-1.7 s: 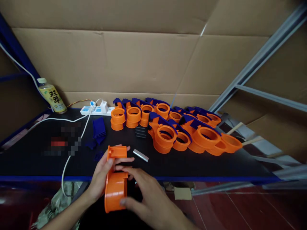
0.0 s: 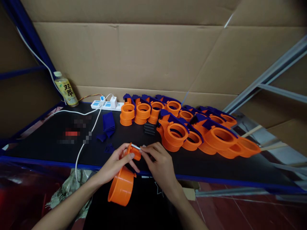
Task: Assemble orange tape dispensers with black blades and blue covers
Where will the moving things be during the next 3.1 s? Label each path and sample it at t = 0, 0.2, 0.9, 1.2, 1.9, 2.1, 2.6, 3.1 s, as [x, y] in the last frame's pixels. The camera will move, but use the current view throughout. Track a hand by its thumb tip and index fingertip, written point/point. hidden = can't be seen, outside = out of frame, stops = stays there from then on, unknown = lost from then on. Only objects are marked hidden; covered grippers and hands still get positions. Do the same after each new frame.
orange tape dispenser body: [124, 176] [124, 175] [123, 171] [127, 169] [127, 174] [127, 174] [117, 187] [119, 181]
serrated metal blade: [136, 147] [134, 144] [130, 141] [127, 139] [126, 141] [127, 142] [119, 148] [116, 143]
black plastic roller: [149, 133] [149, 133] [148, 133] [146, 134] [125, 145] [124, 146] [120, 153] [119, 148]
left hand: [135, 152]/[137, 148] [132, 149]/[134, 147] [129, 145]/[130, 144] [127, 143]/[127, 142] [126, 148]/[126, 146] [127, 147]/[126, 145] [117, 149]/[122, 151] [115, 144]/[119, 148]
right hand: [143, 150]/[139, 149] [143, 148]/[138, 142] [152, 138]/[150, 133] [147, 137]/[145, 130] [136, 153]/[127, 147] [136, 155]/[126, 150] [121, 156]/[112, 142] [126, 145]/[121, 141]

